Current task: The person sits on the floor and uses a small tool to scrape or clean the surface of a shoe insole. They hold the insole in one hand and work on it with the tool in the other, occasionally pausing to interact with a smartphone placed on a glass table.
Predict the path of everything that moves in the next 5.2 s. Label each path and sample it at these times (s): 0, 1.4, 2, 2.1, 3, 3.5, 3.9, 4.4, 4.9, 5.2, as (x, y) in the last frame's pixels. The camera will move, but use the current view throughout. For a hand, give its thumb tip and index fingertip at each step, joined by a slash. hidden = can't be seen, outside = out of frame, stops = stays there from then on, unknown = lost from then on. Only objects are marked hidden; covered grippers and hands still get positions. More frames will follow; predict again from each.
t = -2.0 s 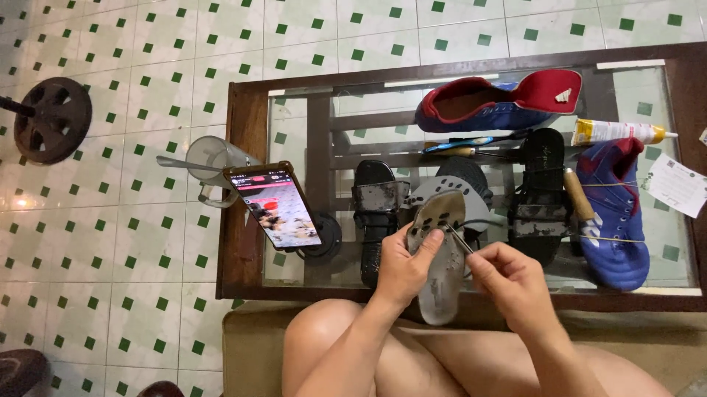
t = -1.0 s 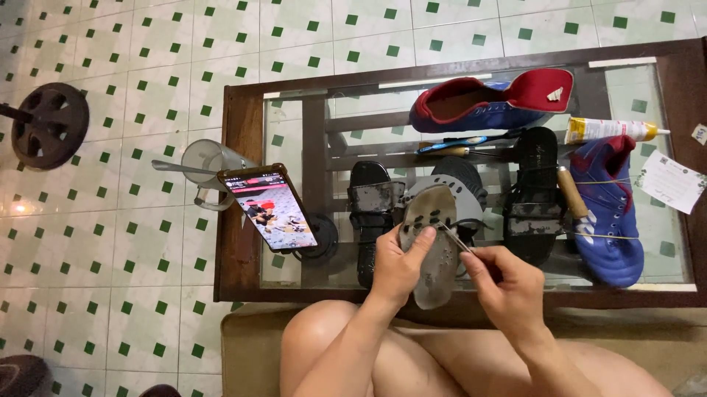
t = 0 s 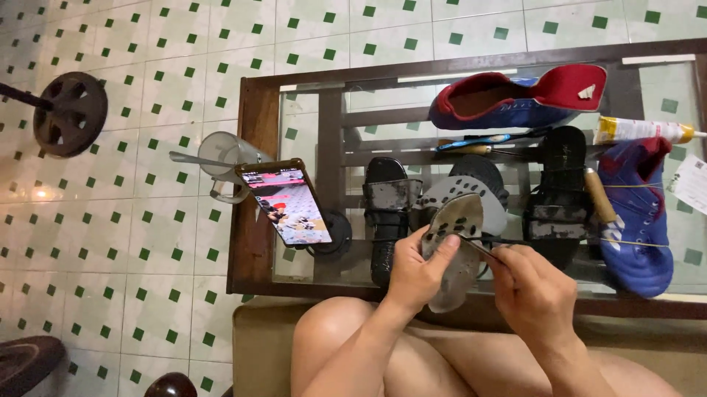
grey perforated shoe insole: (454, 254) (458, 266) (456, 258) (456, 254) (458, 276) (457, 275) (455, 255) (455, 268) (455, 263) (459, 260)
right hand: (495, 256)/(495, 254) (493, 261)/(493, 272) (492, 257)/(490, 268) (492, 258)/(494, 253) (489, 257)/(495, 282) (486, 258)/(491, 283) (491, 255)/(492, 251) (486, 262)/(482, 255) (488, 256)/(493, 252) (509, 255)/(493, 249)

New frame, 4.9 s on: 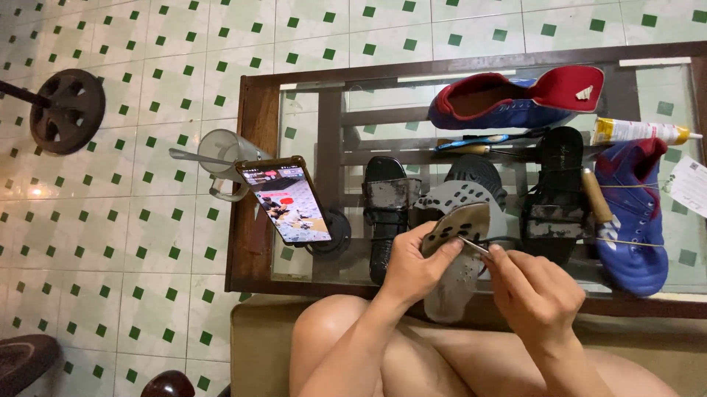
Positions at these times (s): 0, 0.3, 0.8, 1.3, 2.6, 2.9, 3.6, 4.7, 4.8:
right hand: (489, 256)/(494, 252) (509, 255)/(493, 249) (521, 254)/(499, 247) (493, 256)/(488, 245) (499, 245)/(499, 244) (495, 257)/(487, 257) (490, 253)/(490, 245) (504, 252)/(487, 242) (504, 252)/(490, 242)

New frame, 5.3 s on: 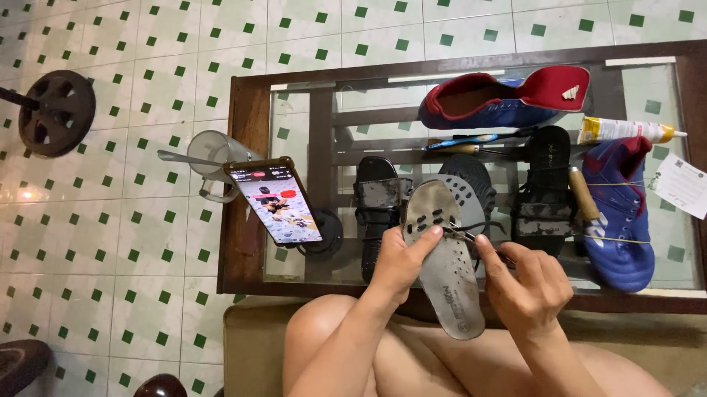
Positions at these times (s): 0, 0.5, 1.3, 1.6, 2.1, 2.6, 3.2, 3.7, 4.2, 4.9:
right hand: (500, 252)/(478, 240) (498, 249)/(471, 242) (489, 252)/(468, 241) (482, 252)/(471, 237) (491, 254)/(474, 239) (487, 248)/(475, 242) (483, 249)/(479, 241) stops

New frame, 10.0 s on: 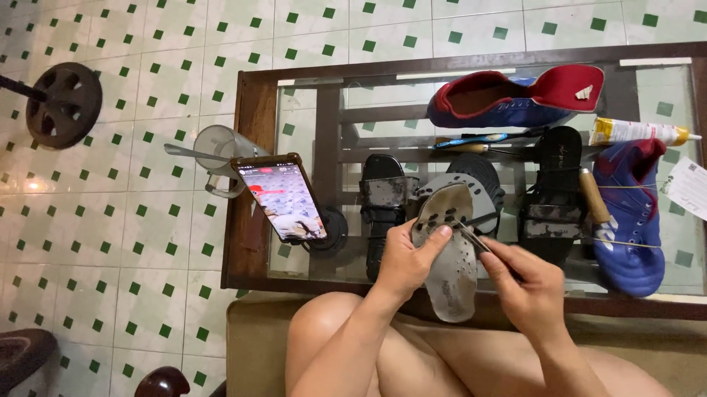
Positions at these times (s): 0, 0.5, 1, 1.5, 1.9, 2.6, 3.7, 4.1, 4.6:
right hand: (487, 256)/(484, 243) (488, 258)/(478, 246) (489, 259)/(478, 252) (489, 258)/(488, 270) (488, 258)/(488, 236) (488, 258)/(480, 255) (485, 259)/(479, 254) (486, 249)/(484, 244) (485, 255)/(487, 245)

